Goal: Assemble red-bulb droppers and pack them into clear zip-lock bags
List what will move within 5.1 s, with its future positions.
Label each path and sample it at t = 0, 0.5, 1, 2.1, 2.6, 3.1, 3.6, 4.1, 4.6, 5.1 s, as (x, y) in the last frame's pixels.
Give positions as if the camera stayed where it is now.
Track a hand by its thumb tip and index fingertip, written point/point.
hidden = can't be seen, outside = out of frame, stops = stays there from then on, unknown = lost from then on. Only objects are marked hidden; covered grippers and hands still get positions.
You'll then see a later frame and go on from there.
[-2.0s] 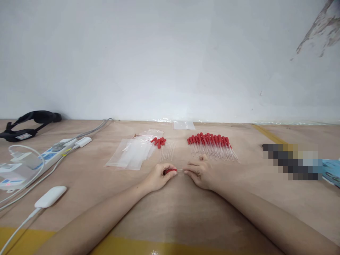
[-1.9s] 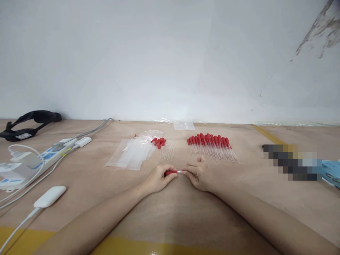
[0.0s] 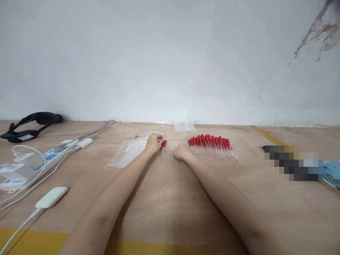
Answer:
red rubber bulb: (159, 140) (165, 152) (173, 166) (172, 170) (173, 175) (173, 174) (213, 138) hidden hidden hidden
clear glass dropper tube: (174, 152) (180, 149) (183, 166) (183, 172) (184, 175) (184, 174) hidden hidden hidden hidden
red rubber bulb: hidden hidden (155, 142) (155, 142) (155, 142) (155, 142) (155, 142) (155, 142) (156, 140) (159, 160)
left hand: (165, 140)/(165, 140) (168, 154)/(164, 154) (176, 170)/(176, 168) (176, 172)/(176, 171) (177, 177)/(177, 177) (178, 176)/(179, 175) (167, 167)/(168, 156) (160, 152)/(160, 147) (156, 141)/(158, 138) (167, 159)/(164, 158)
right hand: (174, 152)/(177, 150) (179, 151)/(180, 153) (190, 169)/(184, 167) (186, 172)/(187, 180) (185, 173)/(188, 178) (183, 173)/(184, 177) (210, 139)/(210, 144) (190, 146)/(193, 149) (176, 150)/(178, 150) (190, 165)/(186, 161)

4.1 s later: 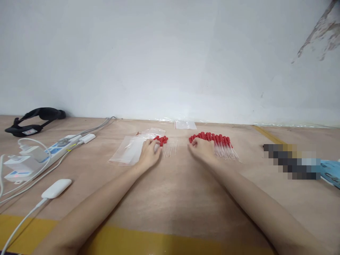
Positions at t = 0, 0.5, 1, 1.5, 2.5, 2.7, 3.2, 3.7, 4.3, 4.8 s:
red rubber bulb: (156, 138) (157, 137) (160, 156) (172, 165) (173, 174) (173, 174) (190, 145) (216, 138) hidden hidden
clear glass dropper tube: hidden hidden (185, 159) (183, 166) (184, 174) (184, 174) (199, 152) (218, 147) hidden hidden
left hand: (161, 148)/(161, 144) (156, 138)/(159, 135) (168, 155)/(164, 154) (175, 168)/(175, 166) (177, 176)/(178, 176) (177, 176)/(178, 176) (170, 169)/(172, 160) (170, 169)/(171, 167) (156, 143)/(158, 142) (162, 139)/(160, 143)
right hand: (190, 143)/(193, 146) (176, 147)/(178, 147) (190, 161)/(186, 157) (189, 171)/(185, 168) (187, 172)/(186, 177) (184, 173)/(185, 177) (200, 154)/(199, 159) (214, 140)/(216, 144) (171, 147)/(176, 150) (171, 147)/(174, 148)

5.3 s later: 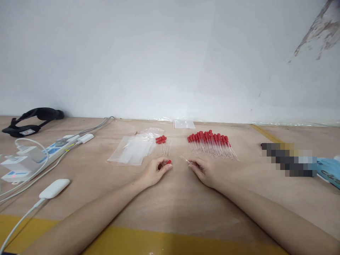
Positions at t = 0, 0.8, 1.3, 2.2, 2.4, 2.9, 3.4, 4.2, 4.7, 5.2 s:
red rubber bulb: (168, 162) (170, 171) (170, 174) (201, 136) (201, 139) hidden hidden hidden hidden hidden
clear glass dropper tube: (186, 161) (182, 171) (182, 173) hidden hidden hidden hidden hidden hidden hidden
red rubber bulb: hidden hidden hidden hidden hidden hidden (163, 139) (169, 163) (171, 164) (172, 169)
clear glass dropper tube: hidden hidden hidden hidden hidden hidden (170, 148) (185, 163) (182, 167) (183, 169)
left hand: (171, 165)/(170, 164) (174, 173)/(175, 174) (176, 177)/(175, 177) (166, 167)/(167, 166) (166, 167)/(167, 166) (160, 145)/(158, 148) (164, 137)/(162, 137) (174, 167)/(166, 166) (175, 167)/(174, 165) (176, 172)/(176, 172)
right hand: (191, 165)/(188, 162) (186, 173)/(182, 173) (184, 172)/(185, 177) (200, 139)/(201, 144) (197, 140)/(199, 145) (171, 146)/(175, 147) (171, 148)/(174, 149) (190, 164)/(187, 164) (185, 170)/(184, 170) (186, 169)/(184, 172)

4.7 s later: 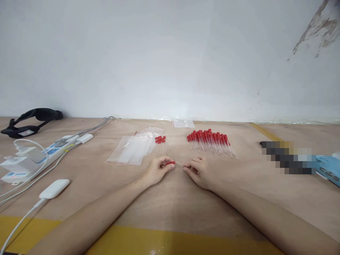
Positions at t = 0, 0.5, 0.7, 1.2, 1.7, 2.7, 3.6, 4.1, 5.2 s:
red rubber bulb: (171, 163) (172, 168) (171, 170) (174, 163) (202, 139) hidden hidden hidden hidden
red rubber bulb: hidden hidden hidden hidden hidden (158, 138) (173, 164) (172, 164) (183, 152)
clear glass dropper tube: hidden hidden hidden hidden hidden (165, 148) (184, 164) (183, 167) (193, 158)
left hand: (175, 166)/(174, 165) (176, 171)/(176, 171) (176, 172)/(177, 172) (171, 167)/(173, 159) (167, 165)/(168, 165) (157, 140)/(161, 140) (175, 166)/(174, 161) (175, 167)/(175, 167) (171, 168)/(172, 158)
right hand: (185, 169)/(184, 169) (186, 168)/(183, 171) (185, 170)/(183, 172) (188, 164)/(185, 167) (198, 139)/(201, 143) (166, 146)/(169, 147) (190, 168)/(186, 165) (186, 171)/(182, 170) (193, 158)/(191, 161)

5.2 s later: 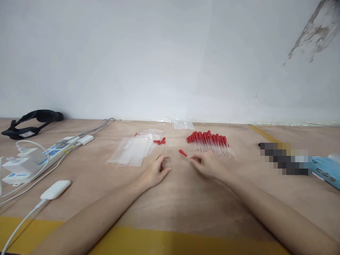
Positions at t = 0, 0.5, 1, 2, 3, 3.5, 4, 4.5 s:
red rubber bulb: (183, 153) (208, 138) hidden hidden hidden hidden hidden hidden
red rubber bulb: (157, 142) (157, 142) (156, 142) (169, 164) (171, 171) (171, 173) (201, 142) (211, 140)
clear glass dropper tube: hidden hidden hidden (188, 161) (183, 170) (182, 172) (207, 148) hidden
left hand: (171, 169)/(172, 159) (170, 168)/(170, 169) (155, 144)/(158, 142) (174, 167)/(167, 167) (175, 173)/(176, 173) (176, 174)/(176, 174) (170, 169)/(171, 167) (170, 169)/(171, 169)
right hand: (192, 159)/(190, 162) (205, 139)/(206, 143) (170, 150)/(173, 151) (192, 166)/(191, 167) (188, 171)/(186, 173) (184, 172)/(186, 176) (202, 147)/(202, 151) (206, 140)/(209, 144)

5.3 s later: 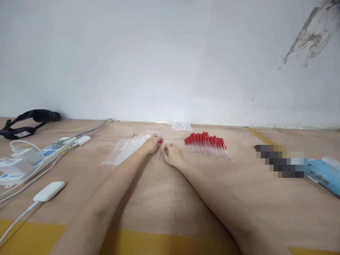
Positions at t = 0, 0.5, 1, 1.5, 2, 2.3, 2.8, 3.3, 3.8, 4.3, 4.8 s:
red rubber bulb: (159, 141) (157, 159) (169, 167) (168, 173) (168, 175) (169, 174) (183, 142) (179, 145) stops
clear glass dropper tube: (164, 150) (180, 153) (180, 168) (180, 173) (180, 175) (181, 175) (181, 167) (182, 160) (182, 154) stops
red rubber bulb: hidden (165, 147) (165, 147) (165, 147) (165, 147) (165, 147) (154, 157) (156, 156) (156, 158) (164, 165) (167, 167)
clear glass dropper tube: (160, 153) (160, 153) (160, 153) (160, 153) (160, 153) (160, 153) (160, 153) (169, 157) (178, 162) (187, 167) (177, 170)
left hand: (160, 144)/(163, 143) (163, 160)/(161, 159) (171, 170)/(172, 169) (172, 173)/(173, 175) (173, 177)/(173, 178) (174, 176)/(174, 175) (156, 159)/(157, 155) (156, 158)/(158, 158) (155, 159)/(159, 153) (168, 168)/(168, 165) (171, 170)/(171, 170)
right hand: (163, 151)/(164, 150) (185, 156)/(183, 153) (188, 171)/(186, 172) (185, 174)/(183, 176) (183, 174)/(184, 178) (183, 174)/(184, 179) (187, 144)/(187, 146) (179, 154)/(181, 152) (193, 166)/(190, 156) (192, 170)/(187, 167) (183, 172)/(179, 171)

